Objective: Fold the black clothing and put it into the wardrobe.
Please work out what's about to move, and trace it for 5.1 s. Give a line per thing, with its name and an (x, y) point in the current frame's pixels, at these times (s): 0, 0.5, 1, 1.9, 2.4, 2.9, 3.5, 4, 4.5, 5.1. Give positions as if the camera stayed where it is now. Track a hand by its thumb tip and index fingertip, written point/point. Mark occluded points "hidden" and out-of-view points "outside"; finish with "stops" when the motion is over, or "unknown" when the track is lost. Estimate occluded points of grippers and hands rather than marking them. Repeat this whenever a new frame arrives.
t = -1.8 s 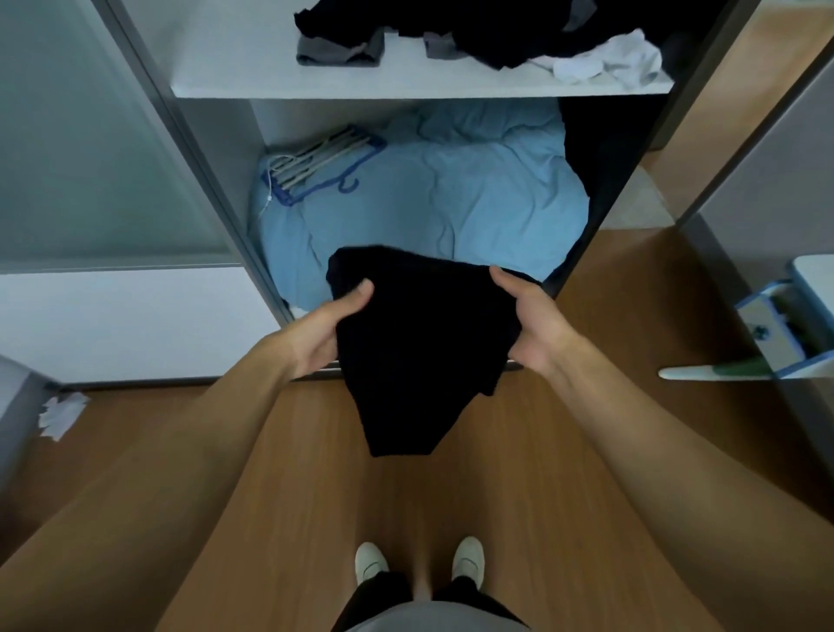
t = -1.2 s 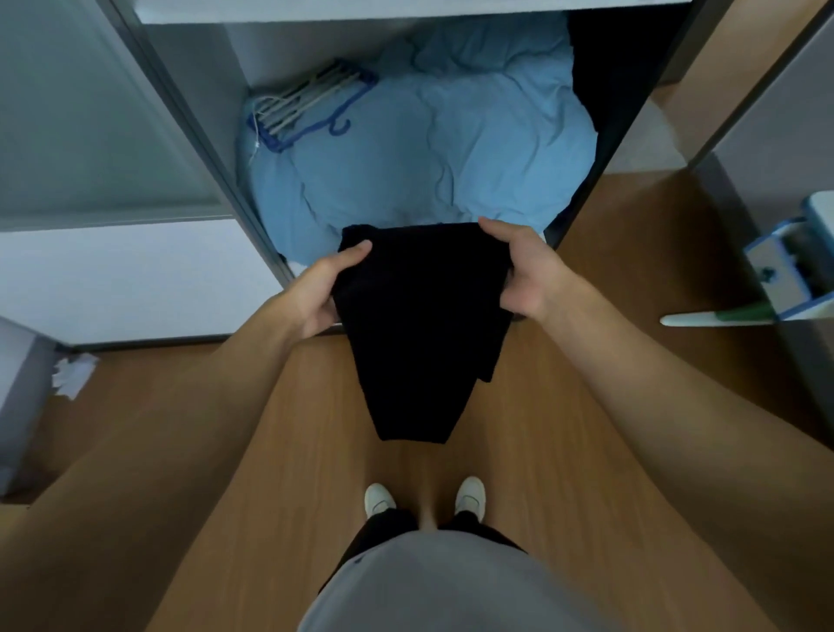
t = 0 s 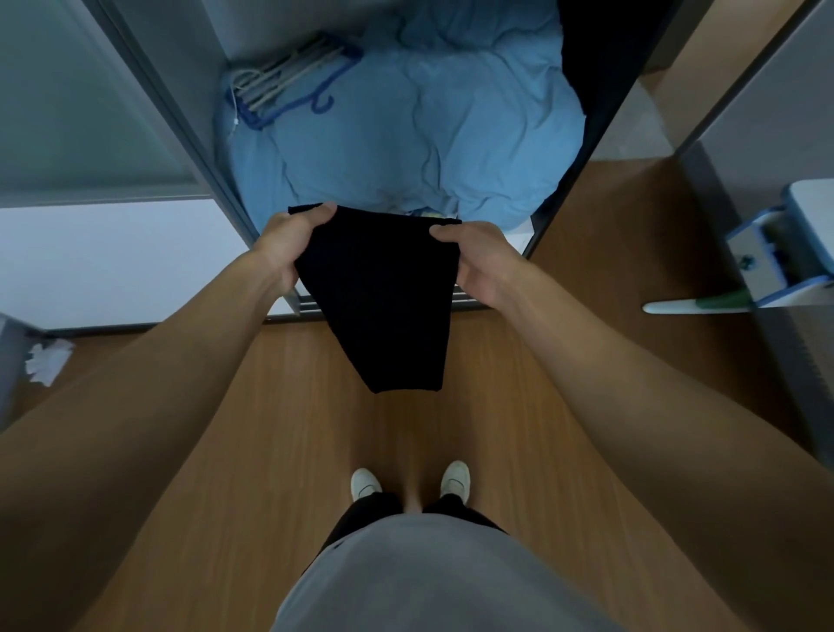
black garment: (387, 293) (387, 298) (393, 306) (373, 273) (363, 259) (341, 224) (345, 218) (372, 241) (392, 223) (368, 287)
left hand: (339, 205)/(341, 216) (315, 222)/(327, 224) (328, 226)/(327, 206) (307, 224)/(305, 192) (319, 228)/(309, 195) (316, 100)/(312, 98) (245, 220)/(276, 226) (305, 240)/(325, 245) (337, 242)/(341, 223) (311, 184)/(325, 208)
right hand: (429, 234)/(420, 233) (429, 243)/(418, 241) (440, 250)/(437, 244) (413, 220)/(411, 198) (388, 180)/(386, 170) (389, 183)/(391, 171) (372, 132)/(350, 161) (403, 135)/(376, 156) (443, 123)/(415, 144) (425, 211)/(411, 219)

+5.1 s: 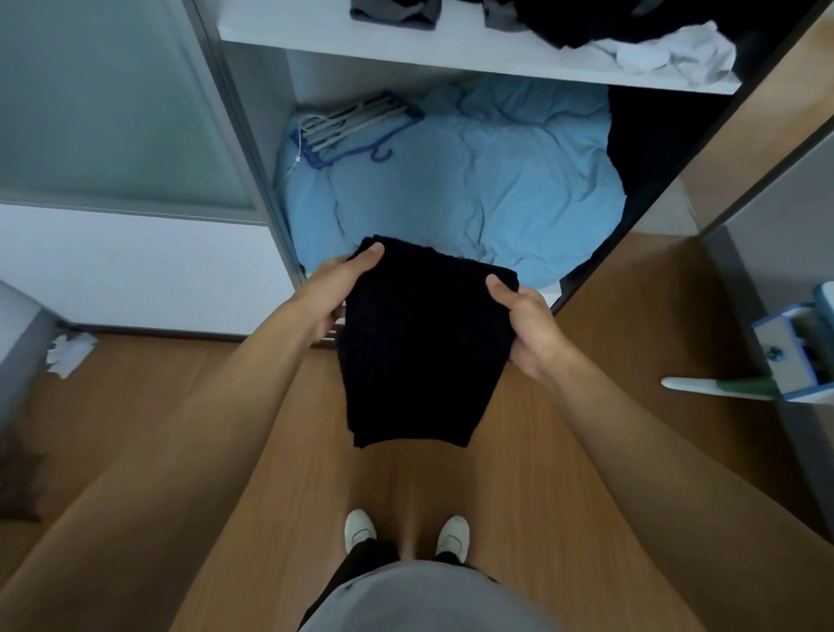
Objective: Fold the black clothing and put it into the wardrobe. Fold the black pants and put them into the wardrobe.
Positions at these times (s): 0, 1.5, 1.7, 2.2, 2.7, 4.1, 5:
black garment: (421, 341) (454, 349) (434, 350) (370, 248) outside outside outside
left hand: (387, 242)/(391, 261) (431, 315)/(422, 294) (424, 300)/(410, 288) (300, 186)/(271, 204) outside outside outside
right hand: (487, 279)/(470, 282) (483, 290)/(520, 297) (445, 329)/(450, 283) (402, 196)/(427, 193) outside outside outside

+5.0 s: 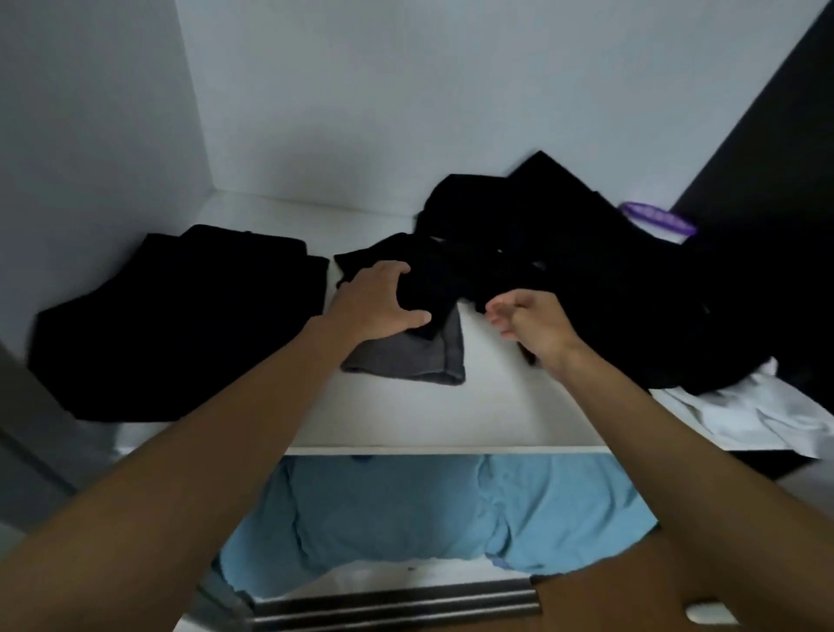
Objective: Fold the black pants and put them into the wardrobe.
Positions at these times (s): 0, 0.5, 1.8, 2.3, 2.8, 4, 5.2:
black pants with pale waistband lining: (573, 261) (615, 271) (697, 387) (656, 565) outside outside outside
left hand: (428, 316)/(407, 268) (444, 316)/(443, 313) (724, 540)/(725, 555) (536, 483)/(541, 481) outside outside outside
right hand: (497, 310)/(486, 312) (617, 323)/(626, 305) (697, 335)/(654, 337) outside outside outside outside

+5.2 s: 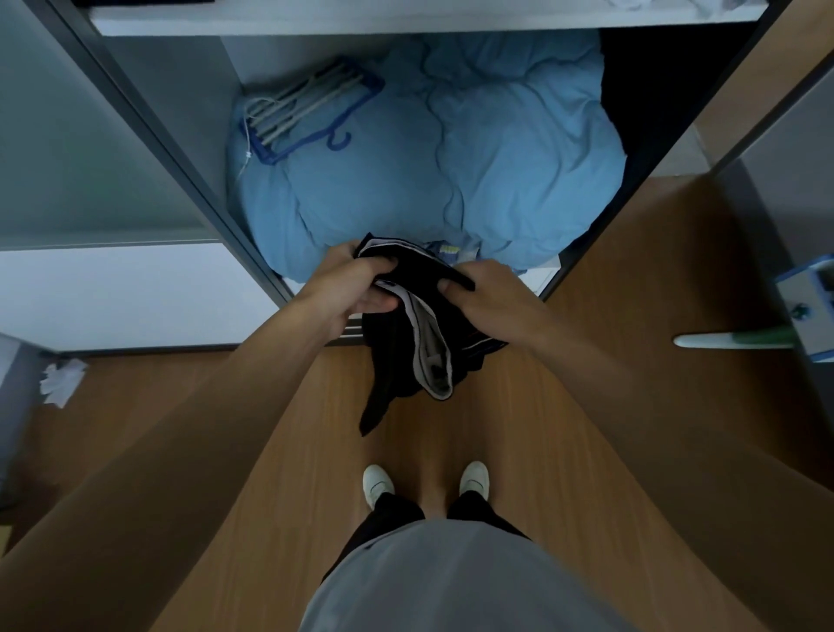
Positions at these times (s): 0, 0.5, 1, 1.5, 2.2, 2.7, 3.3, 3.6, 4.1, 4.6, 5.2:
black pants with pale waistband lining: (414, 323) (403, 316) (401, 307) (436, 317) (429, 323) (416, 280) (431, 246) (416, 239) (420, 291) (428, 284) (431, 329)
left hand: (393, 261)/(394, 256) (364, 254)/(374, 247) (399, 253)/(403, 254) (390, 291)/(386, 261) (402, 281)/(394, 260) (379, 226)/(379, 213) (372, 179)/(389, 199) (366, 147)/(384, 153) (364, 221)/(378, 220) (367, 242)/(379, 242) (382, 288)/(382, 280)
right hand: (438, 282)/(454, 307) (454, 287)/(450, 285) (471, 293)/(482, 293) (454, 290)/(437, 272) (469, 277)/(467, 264) (470, 224)/(470, 232) (499, 161)/(478, 184) (484, 196)/(463, 203) (500, 181)/(470, 200) (496, 181)/(470, 205) (488, 229)/(460, 246)

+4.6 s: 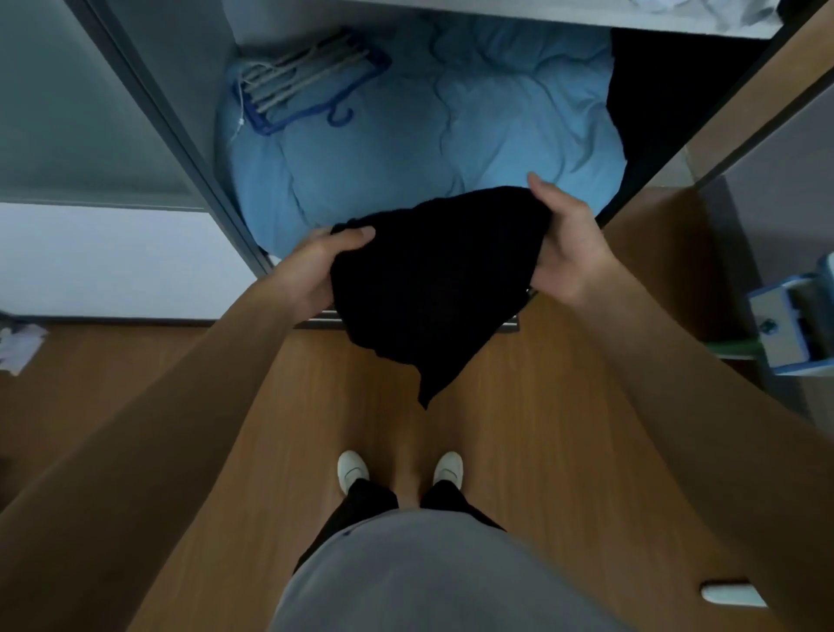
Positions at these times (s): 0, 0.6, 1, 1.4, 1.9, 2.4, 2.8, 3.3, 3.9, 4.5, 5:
black pants with pale waistband lining: (437, 280) (435, 326) (420, 313) (423, 312) (463, 308) (420, 292) (404, 273) (389, 226) (340, 249) (345, 258) (342, 252)
left hand: (378, 233)/(389, 233) (387, 280)/(387, 273) (373, 247)/(384, 248) (359, 237)/(361, 242) (400, 276)/(404, 292) (378, 193)/(386, 214) (295, 170)/(324, 181) (303, 126)/(304, 120) (261, 134)/(262, 117) (251, 159)/(246, 148) (260, 163)/(253, 151)
right hand: (516, 180)/(485, 203) (501, 228)/(472, 244) (483, 268)/(456, 271) (478, 248)/(462, 247) (513, 254)/(486, 251) (502, 256)/(483, 250) (456, 198)/(441, 206) (463, 124)/(447, 140) (430, 170)/(428, 176) (440, 164)/(449, 164) (437, 178)/(438, 185)

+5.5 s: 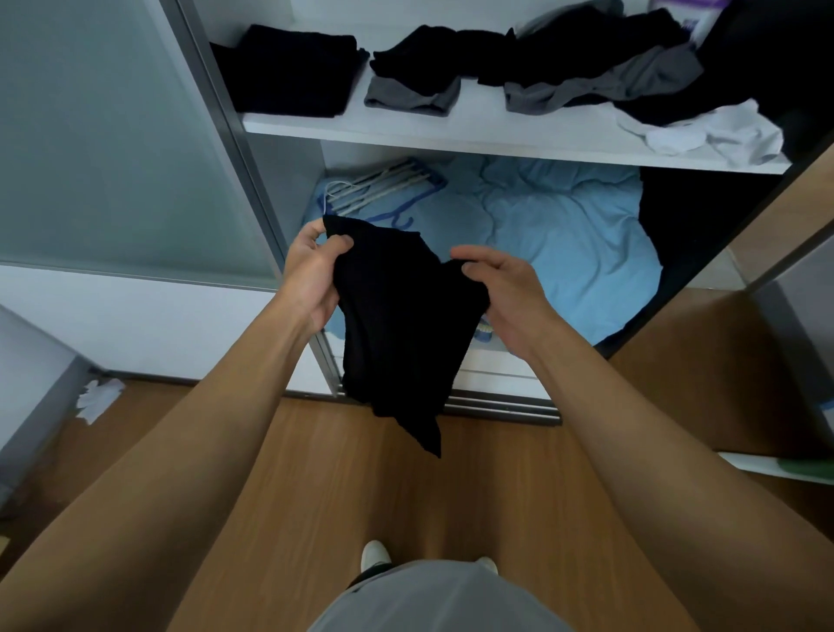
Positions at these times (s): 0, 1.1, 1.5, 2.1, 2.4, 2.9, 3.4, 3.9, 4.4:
black pants with pale waistband lining: (401, 319) (452, 337) (443, 338) (437, 309) (442, 297) (491, 316) (539, 343) (480, 319) (481, 377)
left hand: (351, 243)/(350, 228) (383, 275)/(392, 278) (396, 243)/(390, 253) (390, 230)/(415, 190) (361, 225)/(380, 181) (449, 263)/(450, 253) (508, 288)/(513, 281) (483, 211)/(483, 217) (365, 285)/(386, 305)
right hand: (462, 273)/(449, 254) (517, 300)/(494, 280) (512, 288)/(478, 254) (528, 285)/(517, 280) (506, 248)/(521, 242) (527, 228)/(550, 215) (591, 253)/(610, 237) (517, 331)/(515, 309) (508, 317)/(487, 321)

